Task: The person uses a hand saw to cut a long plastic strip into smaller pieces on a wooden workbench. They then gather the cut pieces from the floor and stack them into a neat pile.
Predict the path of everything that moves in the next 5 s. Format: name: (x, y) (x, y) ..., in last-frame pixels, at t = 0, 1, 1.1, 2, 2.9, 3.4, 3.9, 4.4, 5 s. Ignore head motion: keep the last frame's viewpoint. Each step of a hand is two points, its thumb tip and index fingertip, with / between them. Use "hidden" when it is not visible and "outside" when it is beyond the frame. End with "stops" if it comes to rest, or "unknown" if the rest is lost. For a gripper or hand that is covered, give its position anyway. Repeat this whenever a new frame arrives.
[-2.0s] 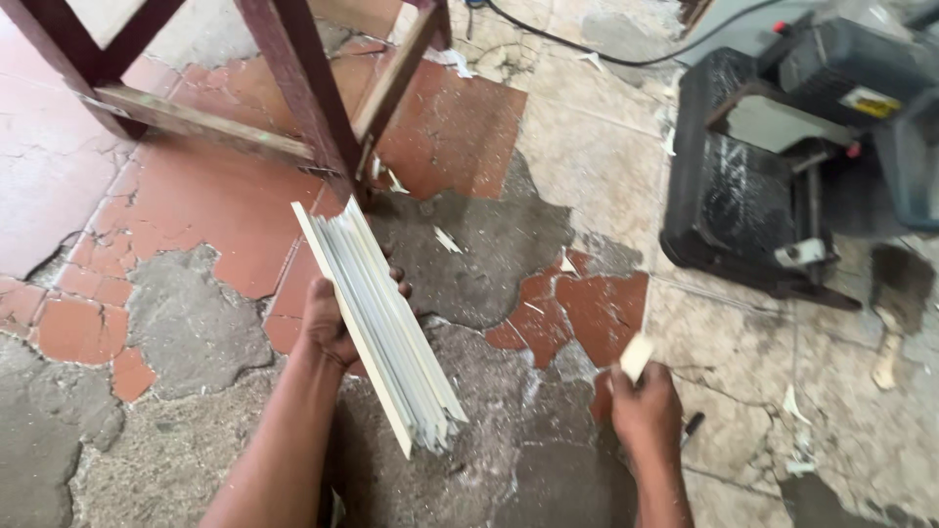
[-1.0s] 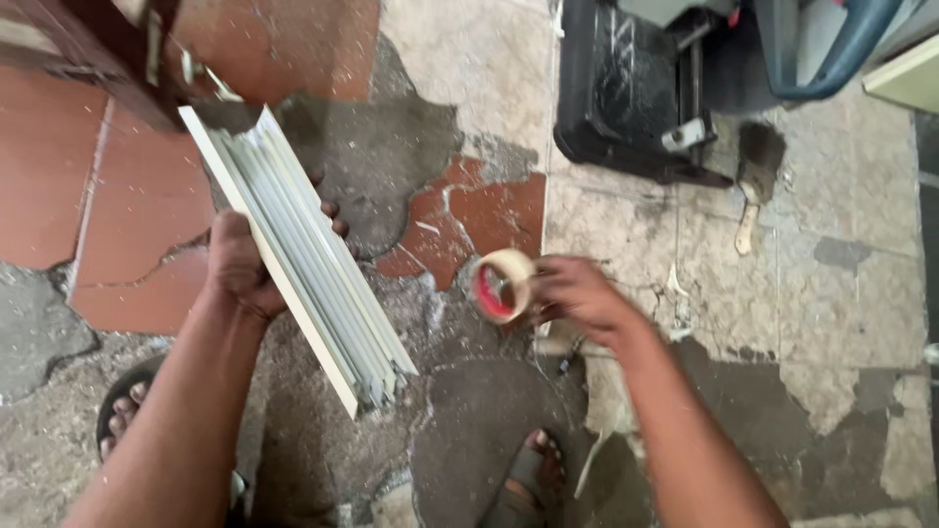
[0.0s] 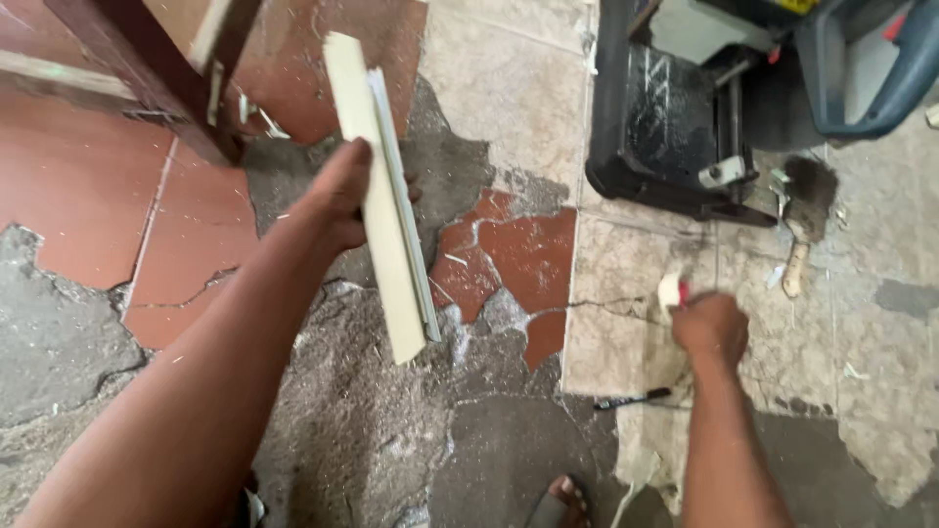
roll of masking tape with red core: (675, 290) (649, 369) stops
bundle of cream plastic strips: (384, 202) (425, 179) (422, 189) (423, 225) (349, 239) (350, 223) (350, 211) (334, 202) (337, 206)
bunch of cream and white plastic strips: hidden hidden hidden hidden (447, 230) (447, 230) (447, 230) (450, 227) (466, 231)
left hand: (373, 140)/(403, 158) (357, 290)/(356, 266) (347, 296)/(348, 276) (341, 294)/(347, 276) (341, 288)/(344, 286) (323, 290)/(316, 274) (345, 296)/(347, 273) (341, 297)/(338, 248) (341, 309)/(351, 258)
right hand: (670, 289)/(699, 285) (397, 296)/(419, 252) (384, 319)/(400, 265) (388, 322)/(411, 268) (348, 323)/(363, 317) (351, 332)/(365, 307) (379, 313)/(394, 279) (425, 290)/(445, 288) (400, 287)/(417, 277)

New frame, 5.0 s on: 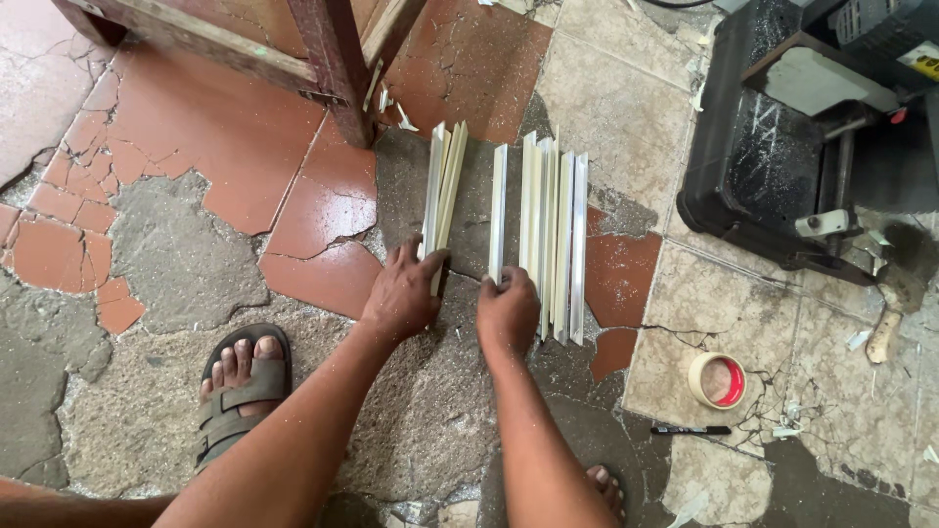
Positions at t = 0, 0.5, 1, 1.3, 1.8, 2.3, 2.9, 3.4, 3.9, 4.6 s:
bundle of cream plastic strips: (442, 202) (440, 205) (441, 204) (442, 206) (444, 214) (446, 221) (444, 218) (447, 218) stops
right hand: (482, 281)/(496, 275) (468, 276)/(476, 267) (515, 280)/(515, 282) (488, 276)/(484, 278) (473, 280)/(474, 279) (476, 296)/(487, 280) (540, 285)/(554, 277) (534, 270)/(533, 269) (494, 269)/(501, 273) (464, 284)/(467, 290)

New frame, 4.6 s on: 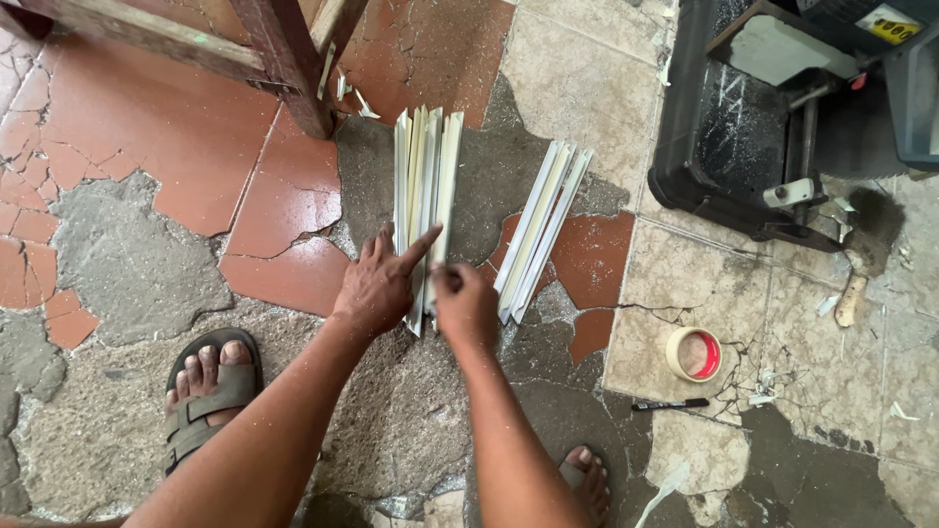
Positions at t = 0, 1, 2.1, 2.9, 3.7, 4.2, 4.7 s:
bundle of cream plastic strips: (425, 210) (433, 216) (440, 219) (429, 228) (444, 220) (494, 99) (493, 134)
left hand: (402, 275)/(435, 230) (389, 282)/(431, 227) (392, 286)/(400, 212) (411, 235)/(399, 238) (421, 231)/(425, 235) (472, 161)/(472, 106) (487, 168)/(478, 106)
right hand: (442, 273)/(446, 279) (517, 269)/(531, 273) (467, 261)/(482, 262) (392, 276)/(450, 261) (404, 270)/(456, 238) (429, 179)/(492, 140) (444, 183)/(479, 154)

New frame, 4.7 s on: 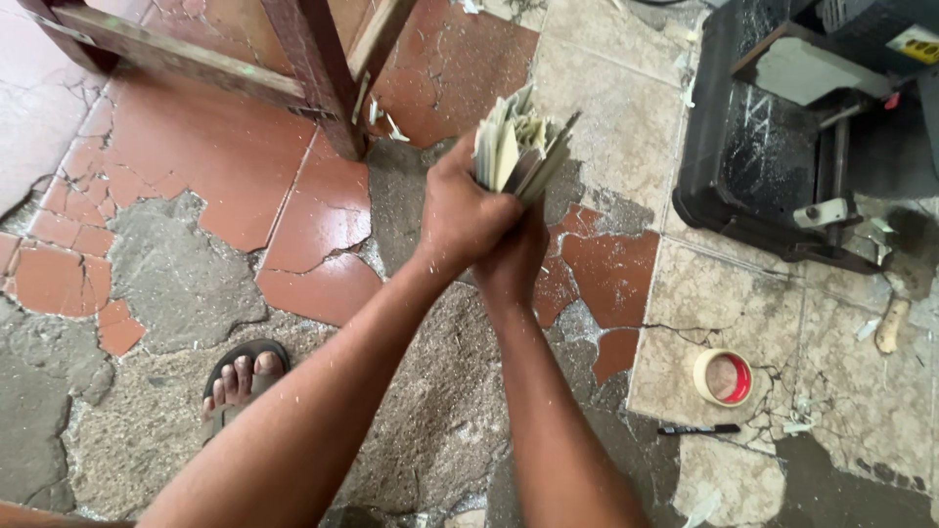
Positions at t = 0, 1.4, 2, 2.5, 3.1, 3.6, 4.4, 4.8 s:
bundle of cream plastic strips: (516, 158) (519, 215) (511, 239) (522, 234) (522, 233) (512, 235) (515, 230) (523, 252)
left hand: (512, 186)/(503, 134) (489, 169)/(500, 146) (493, 187)/(490, 170) (487, 191)/(488, 174) (483, 203)/(486, 185) (472, 205)/(474, 174) (473, 193)/(480, 159) (483, 207)/(498, 182)
right hand: (472, 204)/(503, 177) (503, 192)/(524, 179) (517, 199)/(516, 189) (516, 203)/(544, 182) (520, 209)/(529, 177) (504, 220)/(522, 182) (511, 225)/(508, 207) (514, 233)/(523, 195)

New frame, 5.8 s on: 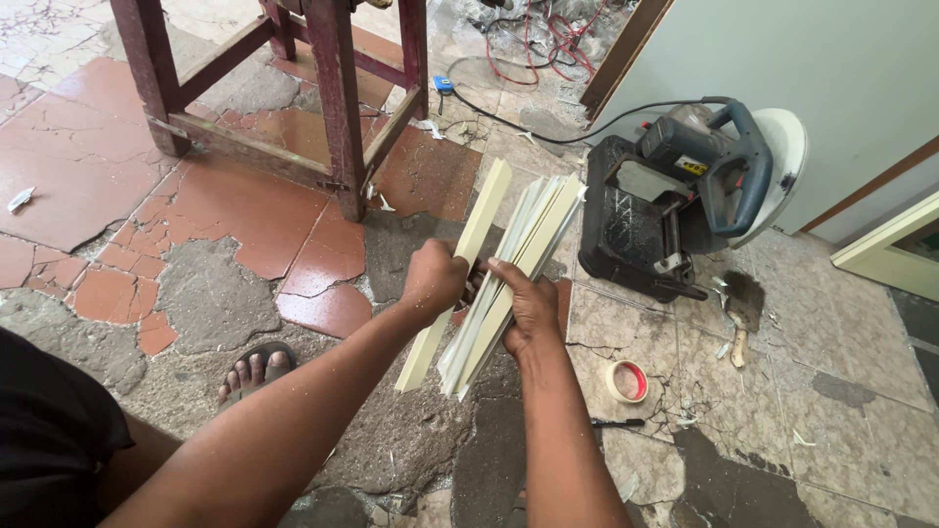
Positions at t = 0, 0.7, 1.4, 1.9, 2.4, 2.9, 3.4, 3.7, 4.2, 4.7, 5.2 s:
bundle of cream plastic strips: (496, 282) (484, 283) (472, 284) (468, 285) (467, 287) (466, 296) (461, 296) (462, 298) (462, 302) (409, 352) (387, 377)
bunch of cream and white plastic strips: hidden hidden hidden hidden hidden hidden hidden hidden hidden (465, 359) (473, 384)
left hand: (459, 262)/(471, 264) (454, 263)/(467, 267) (446, 262)/(451, 263) (445, 264)/(451, 267) (454, 274)/(463, 277) (446, 274)/(456, 275) (448, 273)/(458, 272) (443, 267)/(463, 274) (446, 268)/(452, 270) (424, 332)/(428, 339) (397, 358)/(405, 362)
right hand: (491, 265)/(490, 266) (475, 272)/(484, 265) (469, 273)/(474, 263) (461, 280)/(469, 269) (460, 279)/(471, 271) (462, 286)/(467, 278) (459, 287)/(464, 279) (477, 283)/(468, 280) (471, 287)/(474, 282) (457, 350)/(465, 349) (459, 379)/(493, 370)

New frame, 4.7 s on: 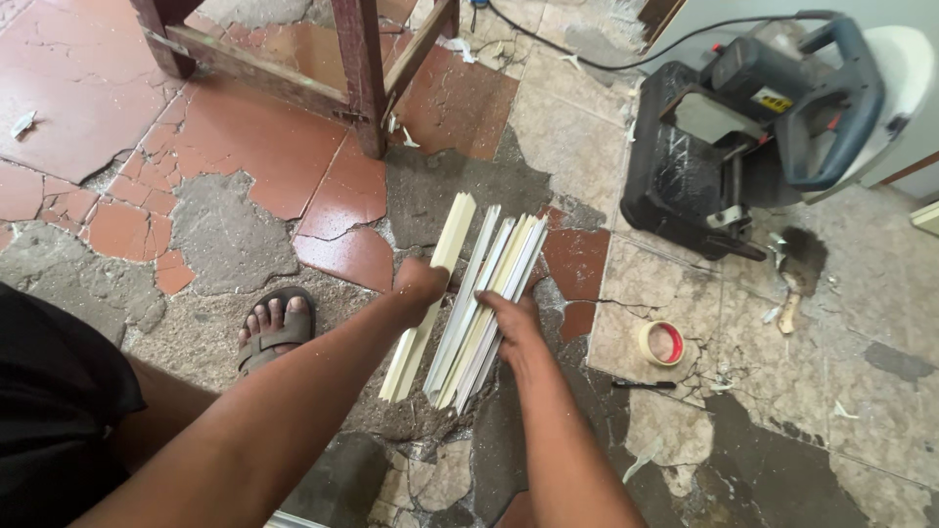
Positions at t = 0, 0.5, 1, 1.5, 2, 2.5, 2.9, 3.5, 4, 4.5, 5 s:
bundle of cream plastic strips: (428, 296) (409, 318) (420, 311) (418, 305) (430, 300) (425, 303) (427, 306) (437, 297) (432, 301) (463, 267) (475, 262)
bunch of cream and white plastic strips: (487, 308) (497, 330) (500, 334) (500, 334) (500, 334) (503, 335) (498, 348) stops
left hand: (445, 276)/(450, 282) (420, 299)/(428, 303) (425, 296)/(436, 298) (417, 290)/(418, 292) (428, 289)/(434, 293) (424, 292)/(423, 298) (426, 289)/(425, 297) (429, 289)/(431, 290) (437, 290)/(441, 288) (454, 286)/(462, 276) (462, 271)/(469, 267)
right hand: (480, 297)/(489, 295) (484, 323)/(520, 315) (443, 343)/(454, 334) (439, 318)/(437, 304) (442, 320)/(439, 311) (468, 347)/(481, 349) (484, 301)/(484, 296) (449, 298)/(446, 289) (442, 304)/(440, 292) (449, 294)/(451, 288) (463, 283)/(466, 269)

